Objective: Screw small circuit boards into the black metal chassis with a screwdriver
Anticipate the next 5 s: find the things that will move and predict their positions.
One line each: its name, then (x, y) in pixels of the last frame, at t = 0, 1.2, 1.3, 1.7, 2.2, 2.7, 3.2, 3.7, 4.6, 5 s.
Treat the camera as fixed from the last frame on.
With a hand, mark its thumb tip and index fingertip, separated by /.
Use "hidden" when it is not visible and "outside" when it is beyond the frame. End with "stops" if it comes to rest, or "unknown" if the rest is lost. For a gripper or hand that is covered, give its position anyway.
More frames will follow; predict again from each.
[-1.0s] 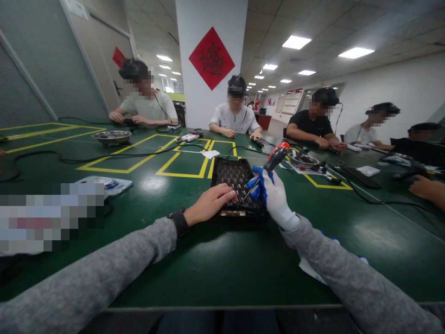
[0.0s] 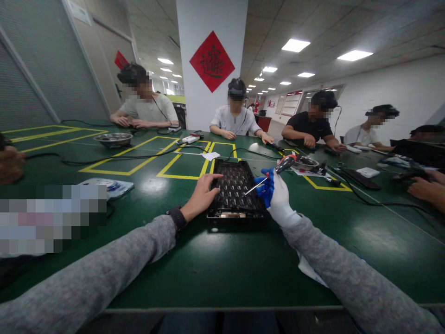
red and black screwdriver: (273, 173) (247, 167) (247, 167) (247, 167) (248, 168) (250, 168) (260, 166) (260, 166) (259, 169) (255, 169)
left hand: (219, 189)/(223, 178) (238, 198)/(238, 199) (238, 198)/(239, 199) (238, 200)/(239, 202) (238, 201)/(239, 202) (239, 200)/(238, 201) (237, 202)/(238, 194) (235, 203)/(238, 196) (231, 192)/(236, 193) (231, 181)/(233, 204)
right hand: (274, 169)/(264, 172) (252, 167)/(242, 167) (251, 169)/(242, 168) (249, 170)/(239, 169) (249, 170)/(240, 168) (250, 170)/(242, 167) (262, 168)/(254, 164) (260, 169)/(253, 165) (261, 168)/(252, 167) (255, 170)/(248, 169)

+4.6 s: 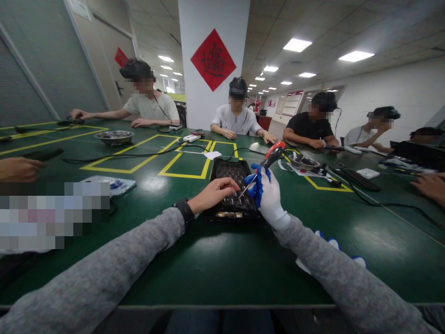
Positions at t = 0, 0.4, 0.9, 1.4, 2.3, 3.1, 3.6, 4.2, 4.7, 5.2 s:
red and black screwdriver: (263, 168) (258, 168) (258, 168) (259, 168) (255, 166) stops
left hand: (234, 190)/(239, 192) (234, 179)/(236, 203) (235, 180)/(236, 205) (236, 182)/(235, 205) (242, 201)/(241, 201) stops
right hand: (264, 167)/(256, 166) (259, 169)/(251, 168) stops

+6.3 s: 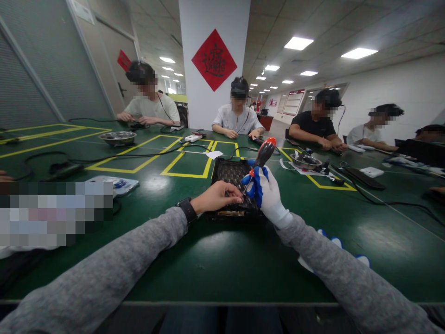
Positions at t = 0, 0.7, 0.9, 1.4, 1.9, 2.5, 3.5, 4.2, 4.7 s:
red and black screwdriver: (258, 166) (264, 166) (257, 171) (251, 173) (268, 172) (270, 172) (261, 170) (262, 169) (267, 169)
left hand: (243, 201)/(242, 201) (235, 180)/(234, 184) (230, 175)/(222, 188) (233, 178)/(222, 189) (230, 189)/(234, 190) (236, 192)/(234, 193) (232, 190)/(231, 196) (230, 188)/(231, 196) (240, 185)/(241, 198)
right hand: (259, 169)/(252, 165) (261, 168)/(256, 166) (252, 171)/(249, 170) (246, 174)/(244, 172) (268, 168)/(263, 168) (270, 167)/(265, 169) (255, 172)/(254, 166) (257, 171)/(254, 167) (267, 167)/(259, 169)

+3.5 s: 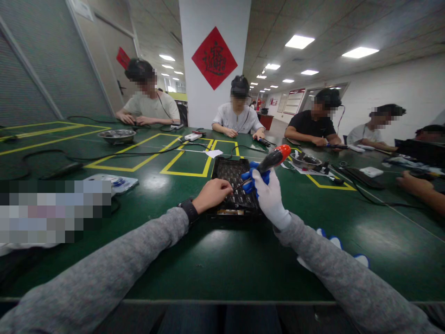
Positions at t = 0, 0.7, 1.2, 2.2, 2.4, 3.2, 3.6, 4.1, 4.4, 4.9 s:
left hand: (231, 189)/(231, 195) (230, 187)/(231, 195) (240, 184)/(240, 196) (243, 190)/(242, 207) (244, 190)/(241, 207) (244, 190)/(243, 205) (243, 190)/(243, 206) (246, 189)/(244, 204) (243, 187)/(244, 205) (249, 204)/(245, 202)
right hand: (255, 171)/(254, 164) (257, 170)/(254, 166) (267, 166)/(259, 168) (258, 169)/(254, 174) (260, 168)/(255, 173) (264, 168)/(259, 174) (263, 169)/(258, 174) (264, 168)/(257, 170) stops

